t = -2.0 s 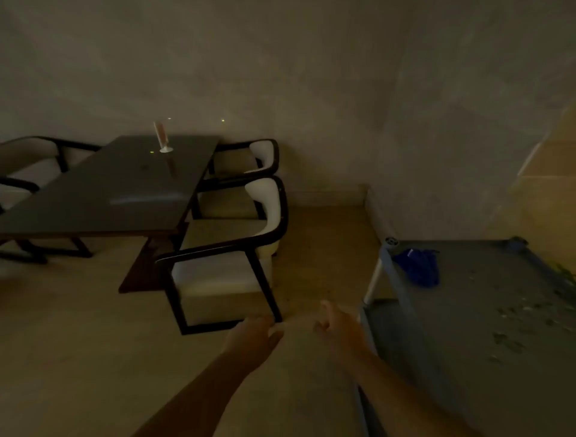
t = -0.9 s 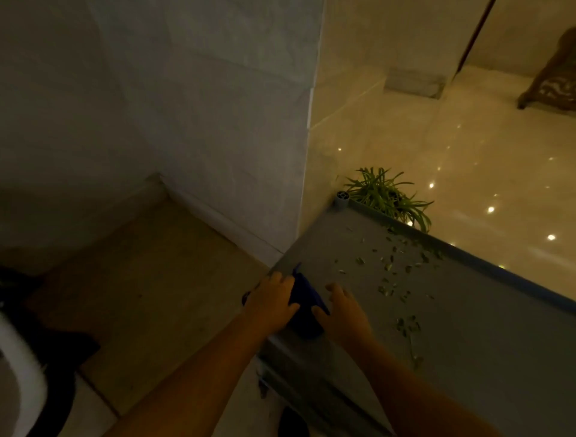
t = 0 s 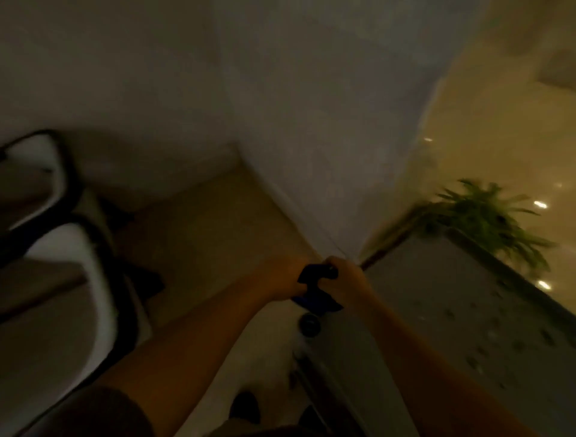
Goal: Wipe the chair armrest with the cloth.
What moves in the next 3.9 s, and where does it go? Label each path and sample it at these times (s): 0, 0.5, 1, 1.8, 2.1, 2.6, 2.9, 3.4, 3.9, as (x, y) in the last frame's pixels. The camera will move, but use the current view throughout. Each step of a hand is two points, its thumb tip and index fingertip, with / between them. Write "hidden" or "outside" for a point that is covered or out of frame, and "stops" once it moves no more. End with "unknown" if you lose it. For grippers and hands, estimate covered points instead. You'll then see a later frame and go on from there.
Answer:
blue cloth: (315, 288) (120, 335) (122, 335) (108, 252) (85, 215) (83, 211) (81, 216) (112, 280) (127, 349)
left hand: (301, 283)/(302, 281) (106, 342)/(101, 333) (112, 324)/(105, 326) (100, 246)/(90, 254) (77, 212)/(69, 219) (72, 204)/(64, 209) (74, 217)/(73, 223) (110, 282)/(104, 282) (116, 348)/(115, 339)
right hand: (326, 270)/(328, 265) (113, 326)/(121, 319) (122, 315)/(134, 307) (107, 243)/(118, 241) (86, 208)/(95, 207) (80, 201)/(86, 201) (78, 210)/(81, 208) (111, 271)/(117, 267) (126, 338)/(135, 330)

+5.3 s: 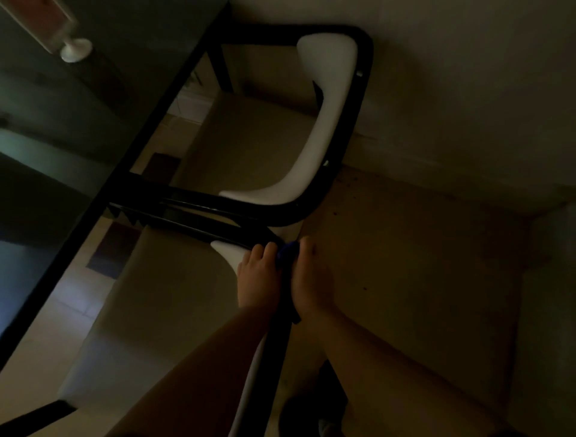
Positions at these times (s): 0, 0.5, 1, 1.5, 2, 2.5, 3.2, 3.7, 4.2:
blue cloth: (287, 268) (312, 265) (314, 202) (330, 173) (359, 94) (371, 43) (352, 97) (316, 191) (320, 183)
left hand: (280, 261)/(276, 256) (306, 240)/(301, 232) (304, 184)/(300, 182) (329, 155)/(319, 152) (355, 79)/(350, 75) (366, 25)/(362, 21) (352, 92)/(349, 78) (321, 190)/(319, 168) (323, 178)/(317, 165)
right hand: (297, 252)/(301, 246) (320, 241)/(333, 229) (315, 183)/(327, 180) (335, 149)/(349, 156) (364, 74)/(371, 78) (388, 19)/(380, 35) (359, 88)/(359, 88) (317, 176)/(326, 171) (329, 157)/(334, 166)

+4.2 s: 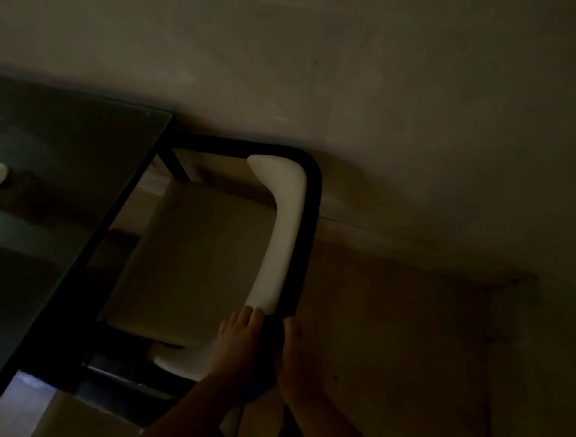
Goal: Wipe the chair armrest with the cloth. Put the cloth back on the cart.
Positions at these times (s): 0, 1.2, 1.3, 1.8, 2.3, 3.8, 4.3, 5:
blue cloth: (268, 353) (329, 174) (333, 186) (388, 258) outside outside hidden hidden
left hand: (272, 343)/(266, 322) (323, 158)/(322, 153) (327, 175)/(325, 170) (378, 235)/(375, 235) outside unknown
right hand: (276, 328)/(286, 321) (332, 163)/(334, 169) (340, 174)/(344, 176) (400, 233)/(402, 236) outside unknown

